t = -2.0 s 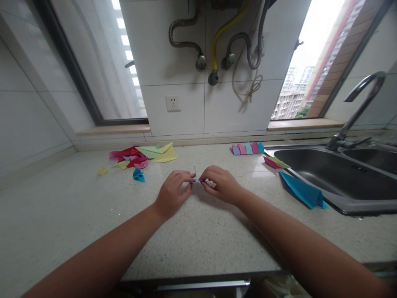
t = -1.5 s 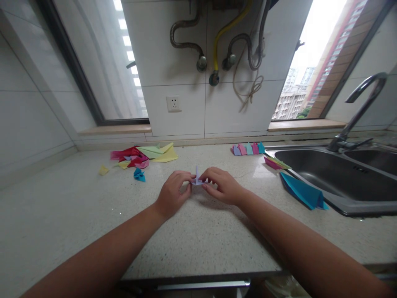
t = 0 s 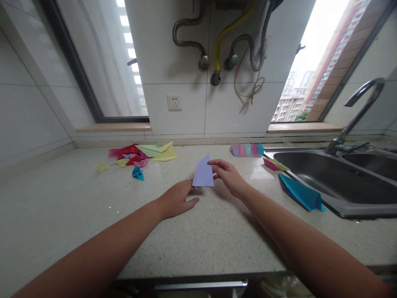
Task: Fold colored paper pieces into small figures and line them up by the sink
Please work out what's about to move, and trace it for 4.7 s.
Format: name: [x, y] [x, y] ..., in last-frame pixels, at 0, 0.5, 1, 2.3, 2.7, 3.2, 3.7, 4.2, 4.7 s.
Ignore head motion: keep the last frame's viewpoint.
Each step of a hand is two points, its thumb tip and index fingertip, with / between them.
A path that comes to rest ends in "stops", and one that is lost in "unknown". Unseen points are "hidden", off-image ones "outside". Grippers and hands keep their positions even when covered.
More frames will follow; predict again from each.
lavender folded paper figure: [203, 174] [196, 175] [198, 171] [207, 175] [208, 174] [211, 169] [208, 164] [205, 171] [202, 176]
left hand: [197, 200]/[203, 187] [199, 191]/[199, 182] [200, 183]/[202, 182] [208, 203]/[205, 202] [206, 203]/[202, 200] [206, 195]/[202, 197] [195, 177]/[198, 184] [192, 176]/[195, 183] [193, 176]/[198, 181]
right hand: [212, 168]/[208, 163] [207, 174]/[207, 175] [202, 180]/[206, 179] [207, 171]/[206, 175] [208, 169]/[209, 175] [213, 166]/[211, 171] [235, 155]/[215, 160] [225, 160]/[218, 154] [214, 175]/[212, 174]

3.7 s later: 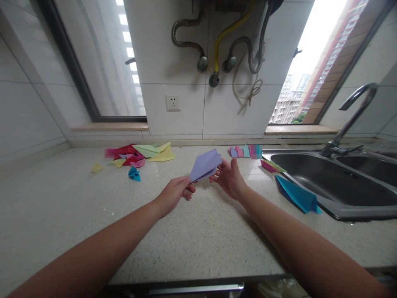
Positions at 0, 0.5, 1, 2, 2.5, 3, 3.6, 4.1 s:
lavender folded paper figure: [205, 166] [202, 172] [200, 177] [195, 181] [196, 188] [197, 189] [203, 192] [204, 192]
left hand: [192, 178]/[196, 185] [189, 177]/[192, 184] [190, 177]/[196, 182] [195, 187]/[197, 191] [192, 190]/[195, 193] [196, 192]/[198, 194] [194, 186]/[196, 194] [193, 186]/[196, 192]
right hand: [233, 157]/[212, 162] [223, 161]/[216, 155] [211, 177]/[210, 176] [201, 184]/[198, 182] [195, 187]/[191, 184] [195, 186]/[196, 186] [198, 184]/[201, 184] [201, 188]/[202, 184]

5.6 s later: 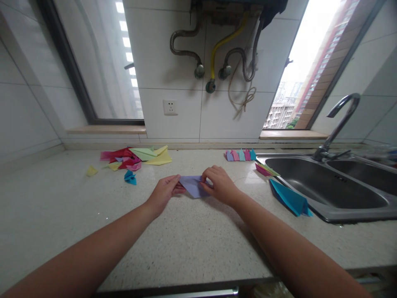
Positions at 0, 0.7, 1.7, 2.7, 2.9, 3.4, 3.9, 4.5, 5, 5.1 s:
lavender folded paper figure: [194, 185] [195, 182] [199, 173] [197, 179] [191, 181] [194, 181] [198, 186] [191, 185] [193, 183] [193, 183]
left hand: [182, 176]/[187, 181] [187, 182]/[194, 183] [190, 186]/[193, 183] [191, 192]/[193, 181] [190, 194]/[194, 183] [191, 189]/[193, 181] [190, 191]/[191, 179] [189, 188]/[192, 181] [185, 186]/[185, 185] [184, 185]/[184, 185]
right hand: [203, 184]/[204, 183] [196, 188]/[195, 185] [207, 173]/[203, 172] [205, 173]/[202, 170] [202, 177]/[199, 174] [204, 175]/[202, 176] [203, 177]/[204, 180] [200, 183]/[200, 183] [201, 181]/[202, 182] [202, 180]/[203, 181]

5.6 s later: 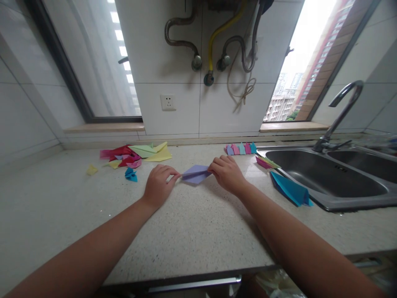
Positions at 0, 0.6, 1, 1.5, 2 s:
lavender folded paper figure: [195, 175] [206, 152] [195, 162] stops
left hand: [180, 175]/[179, 175] [184, 181]/[184, 184] [193, 179]/[194, 180] [193, 180]/[193, 183] [193, 180]/[193, 185]
right hand: [210, 168]/[212, 171] [211, 164]/[212, 168] [199, 175]/[199, 180] stops

